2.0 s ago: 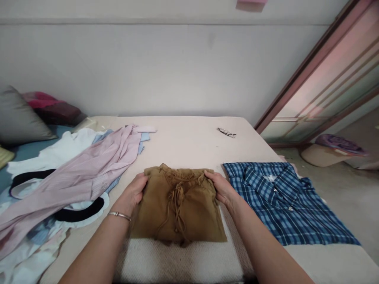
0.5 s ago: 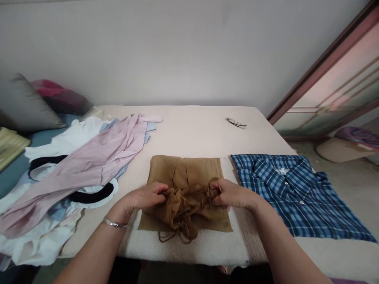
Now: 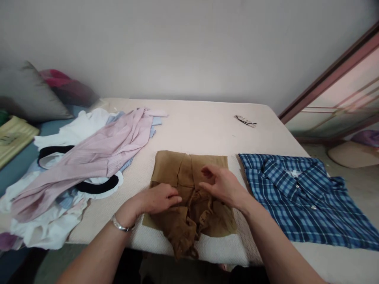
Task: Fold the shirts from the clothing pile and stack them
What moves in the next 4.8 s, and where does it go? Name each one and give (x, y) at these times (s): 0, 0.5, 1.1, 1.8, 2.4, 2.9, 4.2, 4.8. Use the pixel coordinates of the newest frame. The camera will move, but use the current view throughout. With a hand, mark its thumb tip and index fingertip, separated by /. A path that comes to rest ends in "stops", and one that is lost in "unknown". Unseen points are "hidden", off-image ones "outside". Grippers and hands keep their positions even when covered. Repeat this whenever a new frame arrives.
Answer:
brown drawstring garment: (189, 199) (186, 208) (184, 197) (190, 185) stops
left hand: (181, 198)/(171, 206) (161, 170)/(165, 172) (162, 144)/(157, 133) (174, 151)/(173, 144) (172, 155)/(173, 152) (170, 153)/(172, 150) (172, 152)/(172, 151) (172, 151)/(171, 146)
right hand: (203, 182)/(203, 174) (206, 177)/(203, 178) (206, 131)/(207, 131) (210, 156)/(208, 154) (206, 147)/(200, 144) (215, 137)/(215, 137) (188, 149)/(186, 144) (187, 149)/(193, 148)

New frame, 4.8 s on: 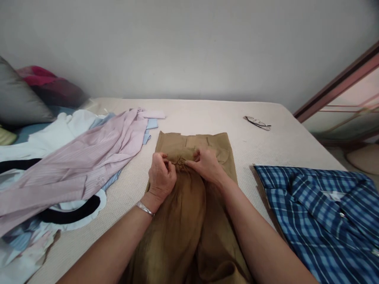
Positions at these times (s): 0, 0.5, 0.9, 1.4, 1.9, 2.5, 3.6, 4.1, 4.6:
brown drawstring garment: (192, 207) (195, 204) (194, 200) (192, 197) (193, 200) (193, 210) outside outside outside
left hand: (169, 163)/(168, 156) (189, 174)/(191, 171) (201, 178)/(200, 163) (172, 143)/(172, 134) (165, 145)/(169, 143) (175, 180)/(173, 176) outside outside outside
right hand: (188, 160)/(196, 158) (197, 155)/(199, 154) (199, 140)/(202, 140) (211, 145)/(206, 138) (216, 146)/(216, 145) (215, 188)/(217, 190) outside/(243, 272) outside outside

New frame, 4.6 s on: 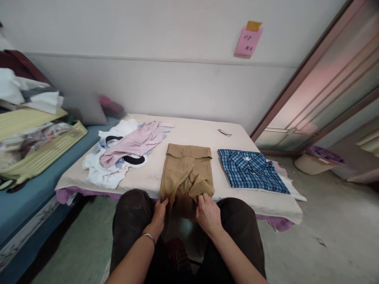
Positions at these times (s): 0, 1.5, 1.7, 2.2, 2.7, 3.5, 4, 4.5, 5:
brown drawstring garment: (187, 177) (187, 179) (187, 181) (188, 192) (189, 185) (189, 163) stops
left hand: (168, 199)/(168, 197) (170, 203)/(167, 203) (170, 202)/(167, 203) (164, 212)/(163, 200) (158, 206)/(165, 195) (177, 149)/(175, 153) stops
right hand: (201, 206)/(199, 204) (204, 206)/(206, 209) (206, 204)/(210, 205) (210, 214)/(213, 211) (214, 216)/(210, 198) (203, 153)/(208, 156) (204, 150)/(207, 156) (203, 156)/(204, 155) (207, 152)/(212, 158)

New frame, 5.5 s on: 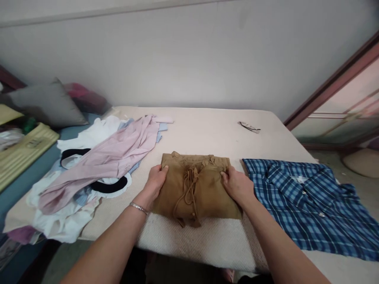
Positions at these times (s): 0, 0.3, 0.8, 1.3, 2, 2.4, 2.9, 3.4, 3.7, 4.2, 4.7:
left hand: (169, 164)/(167, 170) (176, 171)/(174, 161) (165, 168)/(166, 162) (161, 174)/(158, 174) (163, 180)/(164, 186) (158, 183)/(158, 184) (159, 173)/(156, 171) (183, 182)/(179, 166) (177, 176)/(174, 164) (165, 171)/(160, 175) (162, 169)/(159, 173)
right hand: (225, 172)/(229, 174) (207, 176)/(215, 169) (211, 176)/(217, 167) (242, 172)/(240, 176) (227, 184)/(231, 192) (227, 186)/(231, 193) (229, 183)/(234, 188) (202, 181)/(210, 165) (209, 177)/(214, 163) (225, 173)/(232, 184) (224, 176)/(230, 184)

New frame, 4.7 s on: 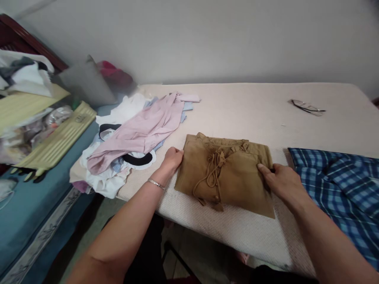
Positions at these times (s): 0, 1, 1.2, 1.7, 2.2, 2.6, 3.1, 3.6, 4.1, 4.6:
brown drawstring garment: (224, 172) (227, 171) (222, 172) (288, 181) outside outside outside outside stops
left hand: (186, 149)/(183, 153) (194, 154)/(190, 154) (193, 154)/(189, 155) (247, 150)/(230, 146) (343, 185)/(326, 183) (337, 192)/(325, 185) (323, 181)/(314, 184) outside/(374, 174) (373, 206)/(361, 173) (374, 204)/(362, 171)
right hand: (259, 164)/(265, 174) (262, 165)/(264, 172) (261, 165)/(263, 171) (374, 159)/(355, 164) outside outside outside outside outside outside

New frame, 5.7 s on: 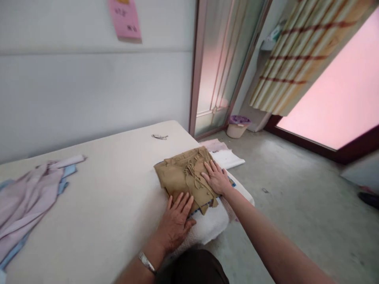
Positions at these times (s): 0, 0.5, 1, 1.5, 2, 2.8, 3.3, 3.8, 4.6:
pale pink shirt: (28, 199) (28, 199) (28, 199) outside outside (31, 239) (44, 242) (44, 243) (66, 236)
left hand: (192, 222)/(193, 199) (94, 227)/(102, 222) outside outside outside (71, 254)/(76, 250) (9, 271)/(27, 261) (14, 269)/(32, 261) outside
right hand: (203, 172)/(205, 163) (122, 207)/(127, 203) (96, 263)/(104, 264) (99, 262)/(105, 263) (99, 261)/(107, 262) (79, 257)/(65, 238) (99, 242)/(97, 250) (101, 240)/(96, 247) (110, 205)/(121, 210)

